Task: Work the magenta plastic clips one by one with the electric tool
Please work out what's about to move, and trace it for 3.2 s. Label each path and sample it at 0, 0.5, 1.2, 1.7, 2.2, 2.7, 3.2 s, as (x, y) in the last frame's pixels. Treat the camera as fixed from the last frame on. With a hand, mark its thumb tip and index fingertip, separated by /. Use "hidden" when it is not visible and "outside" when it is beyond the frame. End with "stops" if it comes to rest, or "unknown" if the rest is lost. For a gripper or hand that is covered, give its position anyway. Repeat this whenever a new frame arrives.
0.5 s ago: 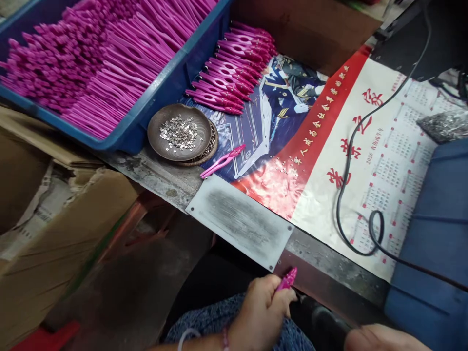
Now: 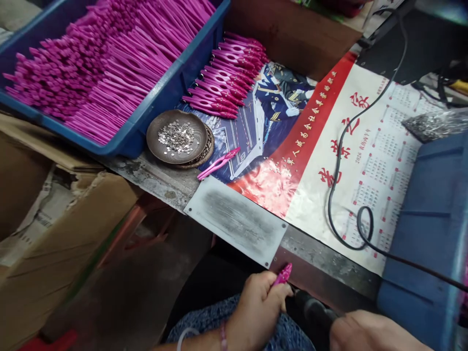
magenta plastic clip: (282, 276) (287, 285) (287, 282) (289, 283) (298, 226) (279, 207) (277, 206)
blue and black corded electric screwdriver: hidden (408, 278) (316, 219) (324, 221) (454, 326) outside outside
left hand: (290, 284)/(282, 305) (287, 284)/(279, 305) (286, 282)/(277, 305) (290, 284)/(284, 301) (285, 222)/(285, 221) (289, 226)/(298, 219) outside/(358, 338)

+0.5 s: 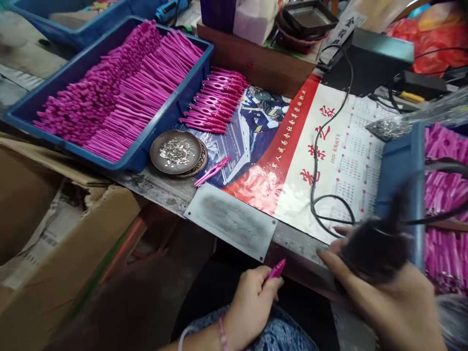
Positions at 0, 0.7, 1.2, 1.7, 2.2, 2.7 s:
magenta plastic clip: (276, 271) (277, 268) (278, 269) (276, 214) (261, 201) (259, 200)
blue and black corded electric screwdriver: (373, 253) (303, 215) (309, 216) (404, 284) outside (448, 279)
left hand: (281, 276)/(276, 296) (281, 274)/(274, 296) (283, 274)/(280, 292) (270, 215)/(272, 216) (275, 219)/(283, 213) (366, 348)/(341, 313)
right hand: (321, 250)/(337, 247) (287, 223)/(308, 213) (291, 224)/(307, 214) (386, 267)/(351, 243) outside/(419, 256) (463, 256)/(409, 237)

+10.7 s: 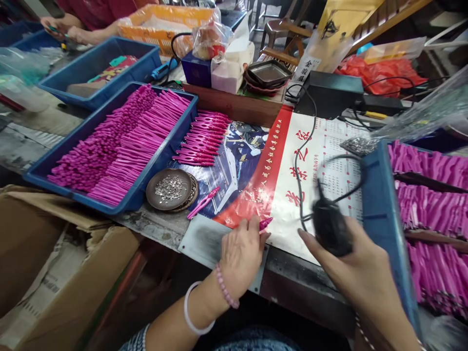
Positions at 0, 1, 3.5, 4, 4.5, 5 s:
magenta plastic clip: (263, 225) (280, 307) (287, 316) (279, 316) (261, 306) (260, 312)
blue and black corded electric screwdriver: (333, 229) (310, 229) stops
left hand: (266, 231)/(259, 222) (291, 278)/(296, 307) (291, 285)/(301, 311) (285, 280)/(294, 306) (266, 276)/(276, 300) (267, 275)/(278, 296)
right hand: (304, 234)/(321, 229) (297, 280)/(293, 290) unknown

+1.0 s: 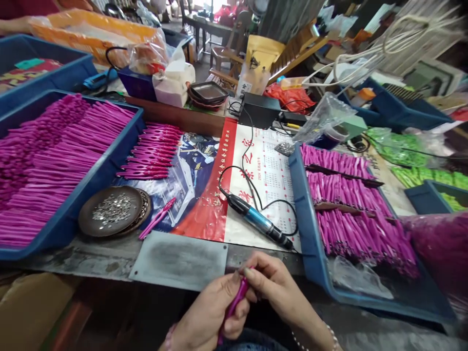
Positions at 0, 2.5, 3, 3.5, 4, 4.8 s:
magenta plastic clip: (236, 300) (243, 306) (236, 310) (220, 307) (219, 314) (218, 305)
left hand: (243, 270)/(251, 296) (243, 276)/(254, 297) (239, 273)/(248, 295) (223, 276)/(234, 296) (225, 275)/(237, 292) (218, 273)/(227, 285)

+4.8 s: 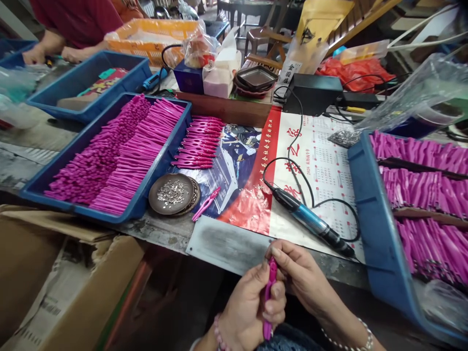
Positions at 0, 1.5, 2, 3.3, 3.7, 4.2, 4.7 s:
magenta plastic clip: (270, 292) (252, 282) (250, 278) (259, 285) (267, 290) (256, 284) (235, 251)
blue and black corded electric screwdriver: (311, 220) (311, 220) (311, 220) (311, 220) (311, 220) (303, 211) (319, 216)
left hand: (269, 262)/(276, 275) (251, 257)/(262, 268) (247, 252)/(254, 267) (258, 257)/(268, 267) (264, 259)/(277, 270) (254, 255)/(268, 269) (244, 232)/(249, 231)
right hand: (272, 248)/(275, 264) (257, 215)/(256, 223) (258, 258)/(269, 268) (265, 263)/(260, 258) (276, 258)/(271, 266) (310, 224)/(310, 211) (321, 223)/(321, 207)

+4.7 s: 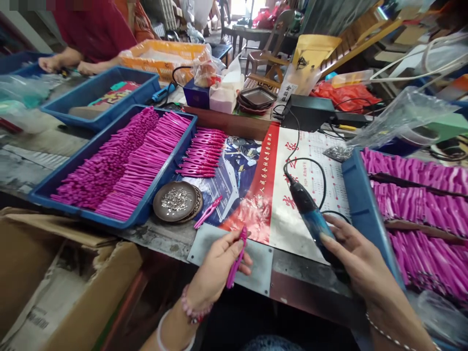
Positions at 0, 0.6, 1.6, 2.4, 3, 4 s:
magenta plastic clip: (237, 258) (245, 215) (228, 230) (240, 211) (233, 252) (257, 282)
blue and black corded electric screwdriver: (317, 226) (339, 234) (415, 207) (300, 197) (307, 206) (307, 206)
left hand: (246, 239)/(250, 240) (245, 218)/(250, 221) (255, 210)/(266, 209) (235, 216)/(239, 211) (232, 256)/(240, 248) (260, 285)/(254, 289)
right hand: (319, 233)/(318, 218) (336, 226)/(308, 217) (383, 202)/(388, 203) (292, 201)/(303, 187) (229, 195)/(228, 191) (307, 146)/(311, 145)

